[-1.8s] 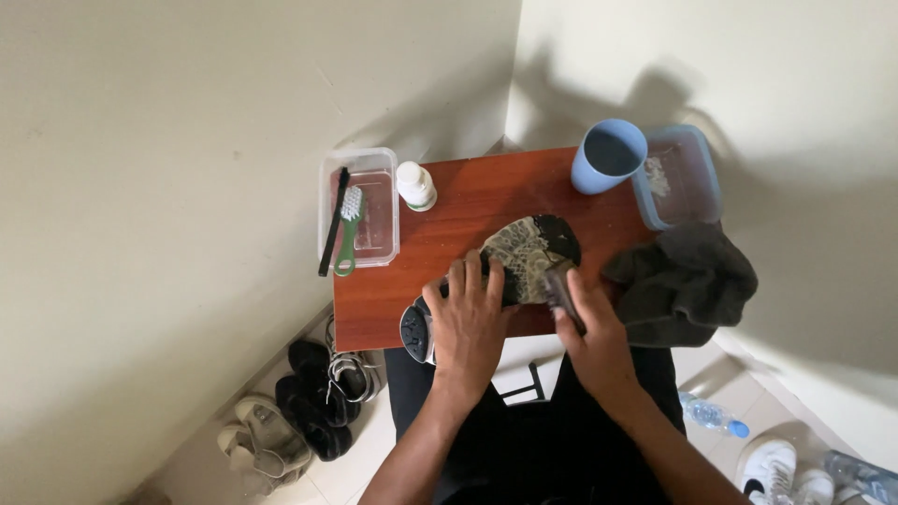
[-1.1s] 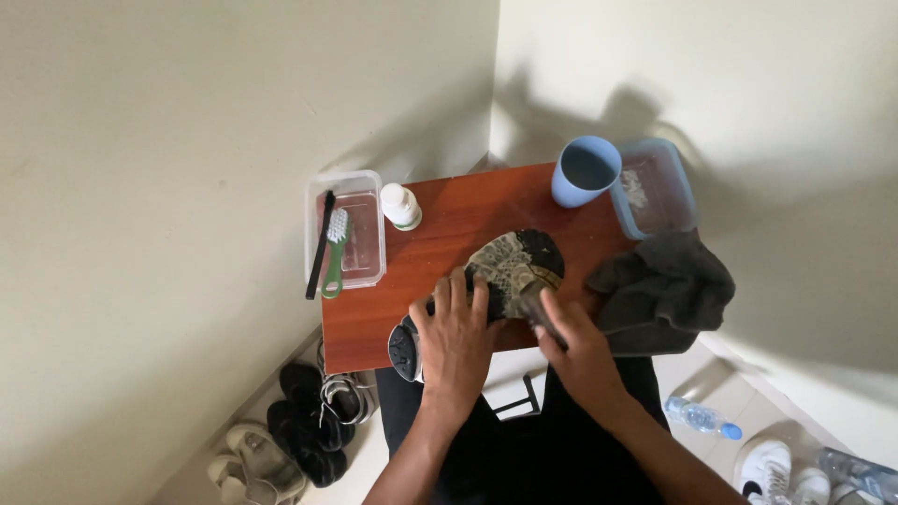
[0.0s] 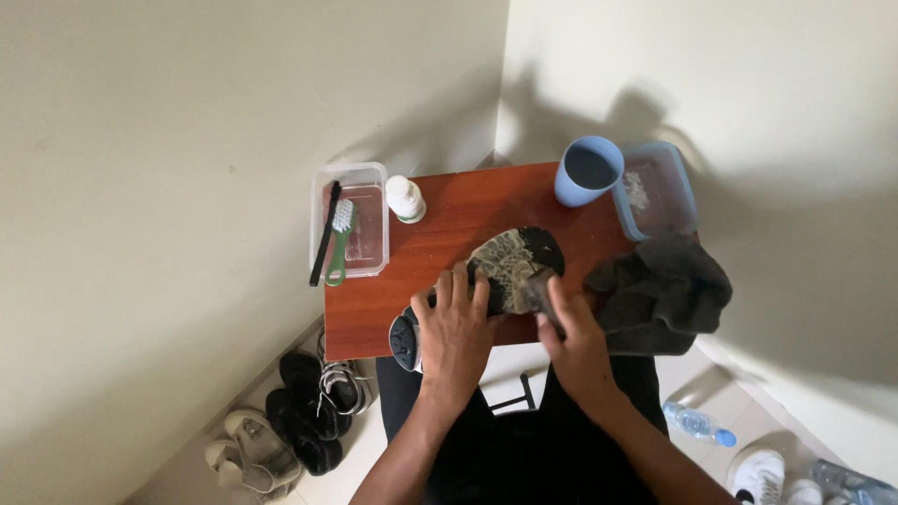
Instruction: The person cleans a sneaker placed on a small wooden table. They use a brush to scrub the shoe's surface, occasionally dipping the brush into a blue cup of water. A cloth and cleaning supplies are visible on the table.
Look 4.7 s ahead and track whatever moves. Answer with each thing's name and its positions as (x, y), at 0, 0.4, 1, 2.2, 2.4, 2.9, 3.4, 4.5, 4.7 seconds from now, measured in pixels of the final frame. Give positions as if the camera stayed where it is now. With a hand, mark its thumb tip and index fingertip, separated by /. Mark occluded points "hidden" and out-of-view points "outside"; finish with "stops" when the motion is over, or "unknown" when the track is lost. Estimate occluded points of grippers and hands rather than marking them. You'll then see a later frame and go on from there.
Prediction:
brown scrub brush with white bristles: (546, 303) (517, 262) (528, 272) (547, 244) (548, 245) (537, 246) (514, 249) (541, 257) (550, 254)
right hand: (542, 319)/(550, 279) (511, 274)/(508, 236) (523, 284)/(519, 246) (523, 263)/(543, 233) (523, 261)/(541, 233) (513, 266)/(531, 232) (491, 274)/(507, 236) (511, 277)/(532, 243) (523, 272)/(542, 245)

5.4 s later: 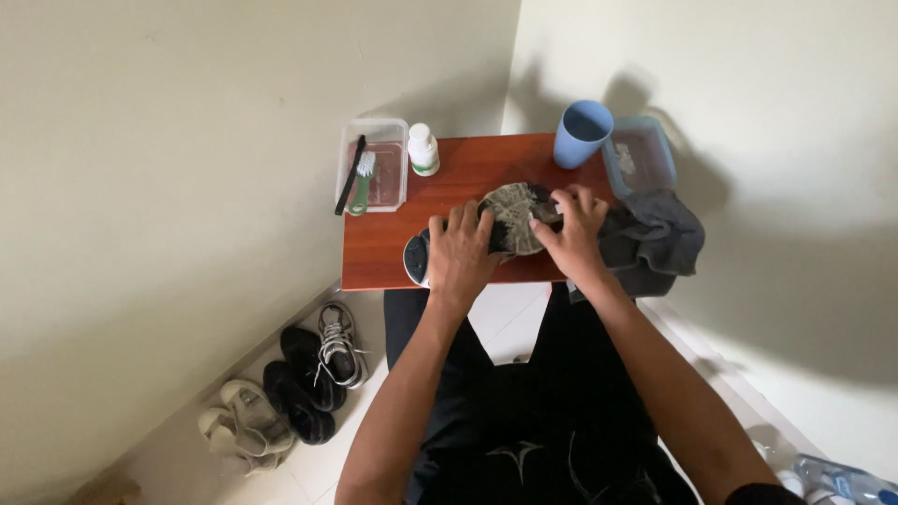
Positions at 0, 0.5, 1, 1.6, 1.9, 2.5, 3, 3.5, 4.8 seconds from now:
brown scrub brush with white bristles: (557, 209) (558, 229) (550, 242) (541, 229) (535, 220) (524, 241) (527, 239) (534, 236) (551, 237)
right hand: (532, 221)/(552, 201) (532, 246)/(554, 221) (523, 254)/(545, 233) (527, 257)/(530, 221) (527, 251)/(514, 211) (523, 280)/(506, 246) (526, 278)/(509, 241) (521, 270)/(518, 234) (524, 255)/(545, 226)

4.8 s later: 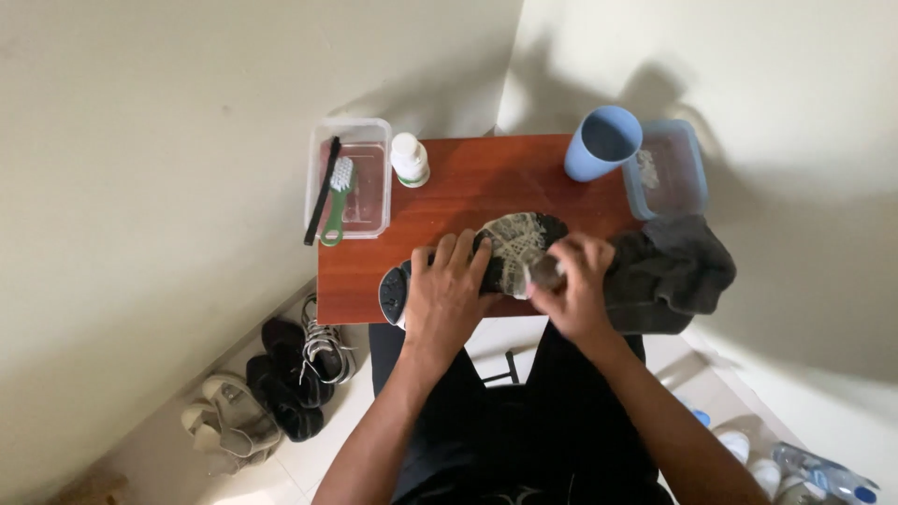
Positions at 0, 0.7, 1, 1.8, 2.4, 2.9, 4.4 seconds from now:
brown scrub brush with white bristles: (557, 268) (559, 229) (536, 225) (528, 217) (535, 256) (540, 280) (533, 276)
right hand: (525, 287)/(550, 254) (528, 244)/(555, 217) (505, 241)/(531, 212) (500, 239)/(522, 207) (506, 277)/(526, 239) (511, 310)/(528, 269) (535, 332)/(509, 287)

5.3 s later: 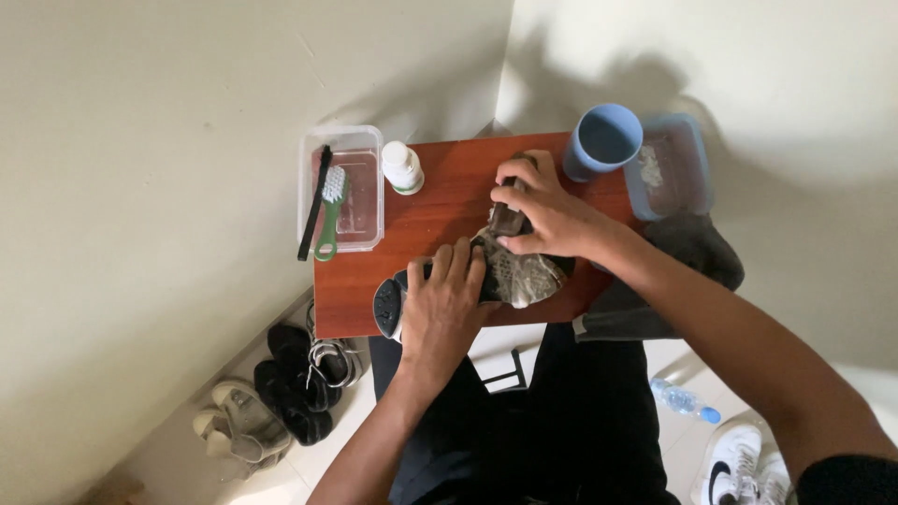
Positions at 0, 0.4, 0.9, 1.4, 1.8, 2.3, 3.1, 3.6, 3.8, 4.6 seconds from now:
brown scrub brush with white bristles: (511, 202) (532, 220) (554, 226) (567, 225) (553, 265) (528, 250) (546, 284) (524, 223) (566, 289) (559, 298)
right hand: (500, 242)/(486, 199) (503, 241)/(521, 205) (523, 239)/(548, 212) (535, 237)/(565, 211) (554, 282)/(566, 237) (525, 267)/(525, 225) (545, 308)/(547, 264) (523, 239)/(527, 196) (567, 309)/(572, 267) (556, 320)/(566, 276)

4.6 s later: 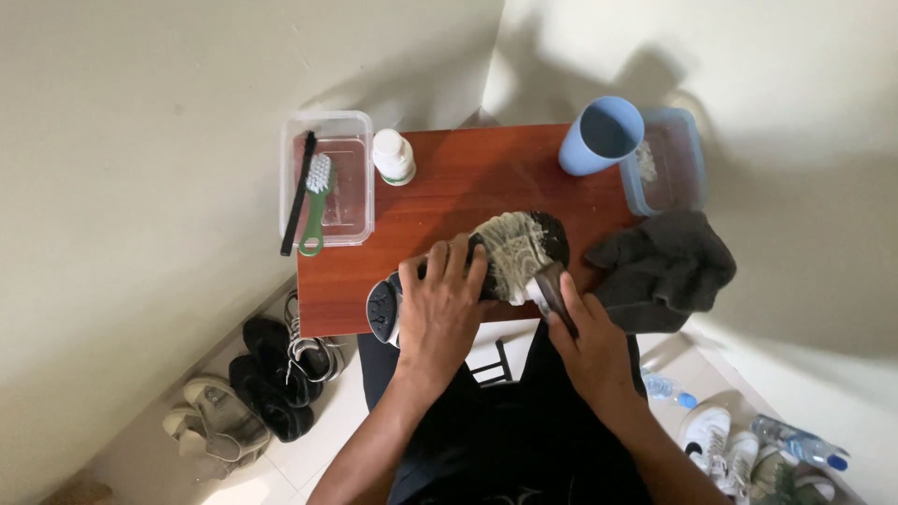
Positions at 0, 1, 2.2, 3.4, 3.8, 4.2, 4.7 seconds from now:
brown scrub brush with white bristles: (556, 296) (538, 251) (536, 294) (537, 264) (526, 237) (529, 222) (537, 248)
right hand: (553, 318)/(564, 273) (533, 274)/(544, 231) (535, 312)/(542, 268) (535, 282)/(543, 239) (523, 251)/(529, 208) (529, 239)/(535, 196) (535, 265)/(540, 220)

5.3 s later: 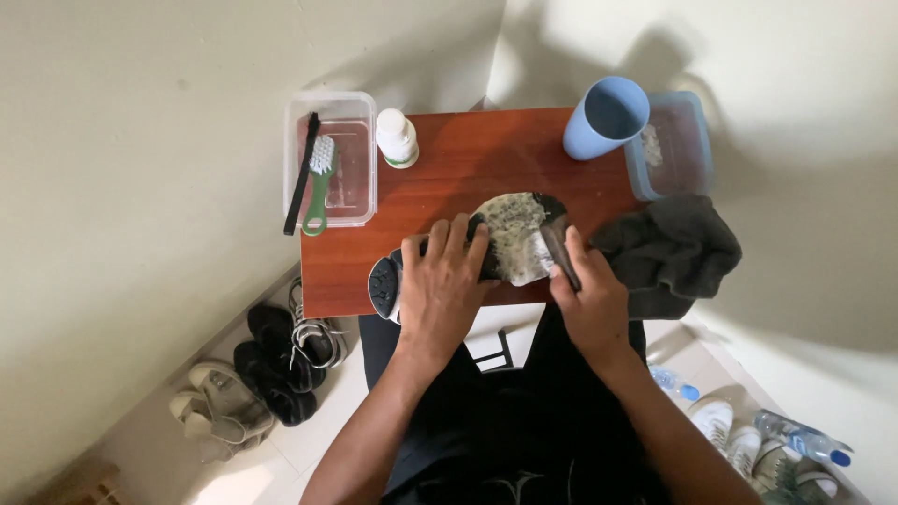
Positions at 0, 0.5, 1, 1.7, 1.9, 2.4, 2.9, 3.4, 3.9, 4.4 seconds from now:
brown scrub brush with white bristles: (560, 251) (535, 291) (536, 243) (535, 266) (494, 219) (556, 302) (521, 241) (570, 262) (567, 252) (542, 245)
right hand: (557, 270)/(572, 227) (535, 312)/(529, 285) (534, 261)/(540, 218) (534, 282)/(534, 239) (503, 233)/(488, 195) (555, 319)/(560, 279) (524, 256)/(519, 214) (564, 278)/(580, 237) (564, 266)/(576, 224) (542, 265)/(547, 219)

